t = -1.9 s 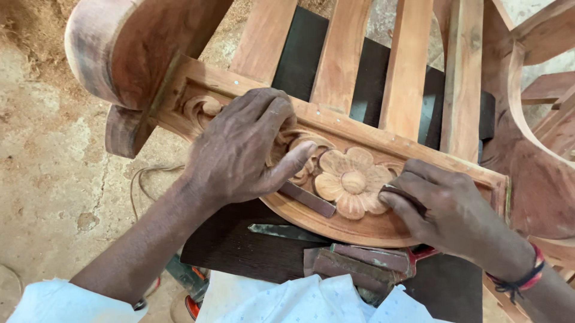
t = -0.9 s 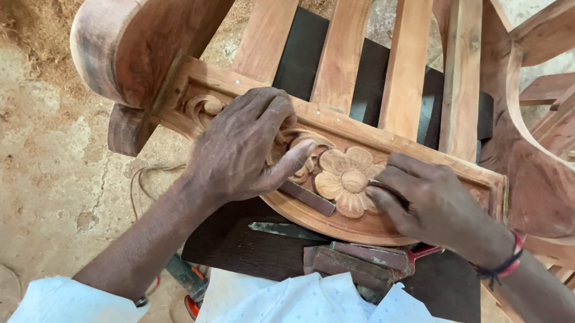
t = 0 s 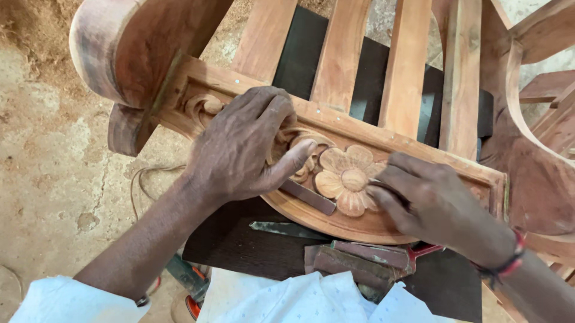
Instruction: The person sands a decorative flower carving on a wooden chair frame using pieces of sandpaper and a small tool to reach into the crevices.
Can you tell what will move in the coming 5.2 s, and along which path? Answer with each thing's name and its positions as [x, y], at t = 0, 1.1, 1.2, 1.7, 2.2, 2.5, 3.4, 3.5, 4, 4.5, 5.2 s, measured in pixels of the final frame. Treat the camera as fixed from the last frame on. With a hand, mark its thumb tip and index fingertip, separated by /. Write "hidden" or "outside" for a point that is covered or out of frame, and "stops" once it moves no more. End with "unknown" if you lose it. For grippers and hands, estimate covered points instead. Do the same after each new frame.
folded dark brown sandpaper with green backing: [388, 190] [400, 196] [391, 193] [403, 197] [389, 191] [392, 192] [395, 192] [400, 196] [396, 193] [448, 182] [437, 176]
left hand: [307, 143]/[284, 118] [301, 147]/[279, 127] [308, 145]/[286, 119] [307, 145]/[283, 121] [309, 145]/[286, 124] [311, 145]/[287, 124] [314, 148]/[292, 120] [315, 149]/[293, 120] [314, 146]/[290, 119] [353, 219]/[360, 167] [343, 178]/[337, 114]
right hand: [378, 197]/[381, 187] [384, 200]/[387, 190] [377, 197]/[381, 189] [387, 199]/[391, 192] [380, 198]/[385, 191] [382, 198]/[386, 191] [383, 198]/[388, 190] [387, 201]/[392, 193] [383, 199]/[386, 190] [453, 150]/[441, 165] [439, 156]/[427, 164]

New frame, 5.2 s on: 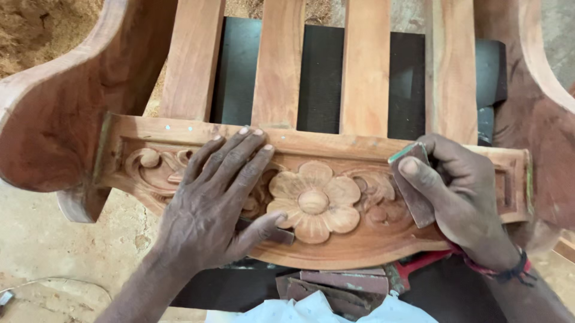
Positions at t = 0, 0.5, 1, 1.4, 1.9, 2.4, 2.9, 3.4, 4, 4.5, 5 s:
folded dark brown sandpaper with green backing: [412, 187] [400, 193] [364, 230] [368, 235] [357, 226] [360, 234] [366, 232] [344, 225] [342, 226] [364, 236] [352, 228]
left hand: [284, 217]/[263, 146] [280, 217]/[258, 148] [273, 214]/[243, 147] [268, 214]/[236, 146] [271, 215]/[243, 146] [272, 215]/[238, 148] [269, 212]/[240, 148] stops
right hand: [410, 162]/[401, 171] [391, 171]/[385, 171] [348, 237]/[351, 222] [352, 237]/[354, 225] [345, 229]/[353, 223] [338, 233]/[344, 226] [346, 235]/[350, 224] [331, 229]/[341, 225] [331, 231]/[343, 226] [343, 236]/[351, 232] [337, 231]/[346, 223]

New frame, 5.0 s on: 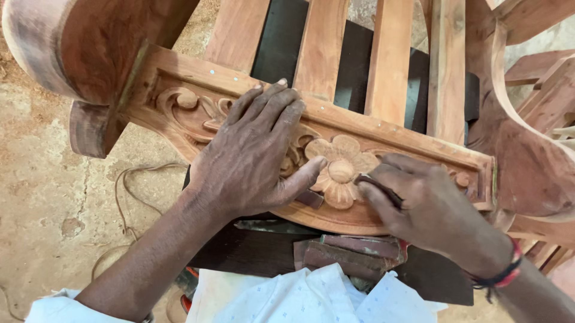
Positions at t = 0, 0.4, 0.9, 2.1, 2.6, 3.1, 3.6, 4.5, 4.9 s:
folded dark brown sandpaper with green backing: [381, 188] [392, 197] [377, 187] [378, 184] [394, 192] [382, 184] [397, 195] [388, 181] [389, 188]
left hand: [321, 164]/[294, 105] [321, 161]/[291, 101] [320, 161]/[292, 105] [321, 162]/[294, 106] [321, 161]/[292, 102] [322, 160]/[294, 104] [320, 159]/[291, 104] [322, 158]/[291, 94] [322, 159]/[288, 96]
right hand: [368, 190]/[373, 185] [372, 199]/[378, 195] [364, 191]/[372, 187] [366, 187]/[372, 185] [375, 192]/[380, 191] [368, 186]/[372, 181] [382, 182]/[390, 190] [369, 186]/[389, 188] [366, 188]/[379, 187]

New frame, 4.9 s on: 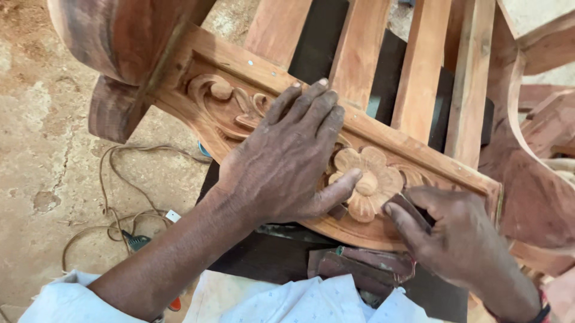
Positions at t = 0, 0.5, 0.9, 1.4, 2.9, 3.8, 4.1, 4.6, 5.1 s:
folded dark brown sandpaper with green backing: [411, 211] [400, 202] [407, 213] [401, 203] [397, 203] [396, 200] [396, 200] [411, 220] [404, 220]
right hand: [388, 208]/[398, 208] [383, 202]/[395, 204] [387, 208]/[393, 208] [385, 204]/[393, 204] [381, 206]/[392, 209] [383, 205]/[386, 203] [385, 205]/[388, 204] [393, 203]/[397, 207] [387, 210]/[392, 217]

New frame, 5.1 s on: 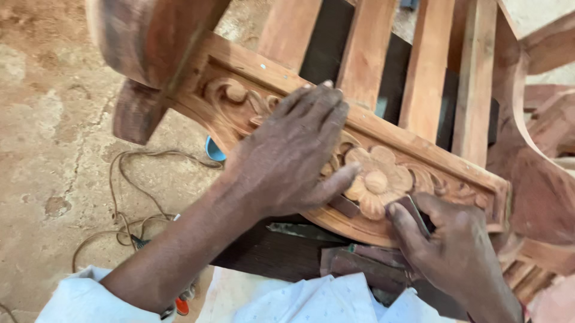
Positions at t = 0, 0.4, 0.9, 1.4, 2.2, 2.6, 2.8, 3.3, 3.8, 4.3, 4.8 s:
folded dark brown sandpaper with green backing: [410, 217] [406, 212] [409, 223] [412, 222] [400, 227] [398, 212] [396, 225] [394, 219] [394, 221] [390, 229] [391, 234]
left hand: [357, 166]/[338, 101] [361, 174]/[336, 107] [363, 175]/[335, 108] [359, 172]/[337, 108] [361, 177]/[338, 108] [361, 174]/[336, 110] [357, 174]/[335, 112] [360, 173]/[337, 106] [363, 173]/[336, 104] stops
right hand: [393, 207]/[398, 214] [389, 200]/[395, 212] [388, 204]/[395, 214] [395, 205]/[400, 220] [385, 204]/[389, 216] [386, 203]/[392, 221] [387, 199]/[389, 212] [388, 194]/[392, 217] [387, 194]/[387, 210] [386, 195]/[387, 205] [388, 208]/[389, 228]

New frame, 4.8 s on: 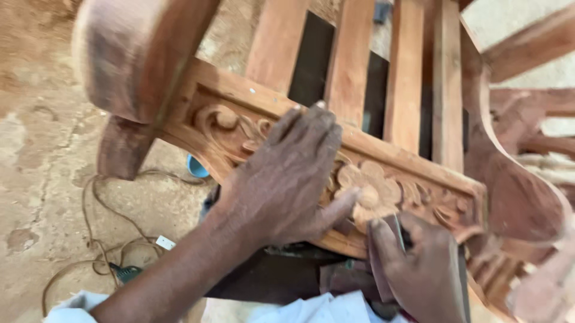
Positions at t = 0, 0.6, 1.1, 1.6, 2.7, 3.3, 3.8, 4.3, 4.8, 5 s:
folded dark brown sandpaper with green backing: [386, 244] [386, 239] [380, 245] [416, 183] hidden hidden [325, 164] hidden hidden hidden
left hand: [359, 192]/[332, 120] [359, 188]/[329, 123] [347, 186]/[324, 125] [430, 184]/[412, 167] [356, 200]/[331, 199] [352, 204]/[339, 203] [346, 192]/[331, 197] [348, 197]/[337, 198] [345, 204]/[333, 210] [343, 204]/[332, 204]
right hand: [381, 219]/[384, 238] [372, 209]/[378, 214] [372, 216]/[376, 219] [403, 173]/[402, 165] [414, 165]/[411, 152] [412, 166]/[407, 159] stops

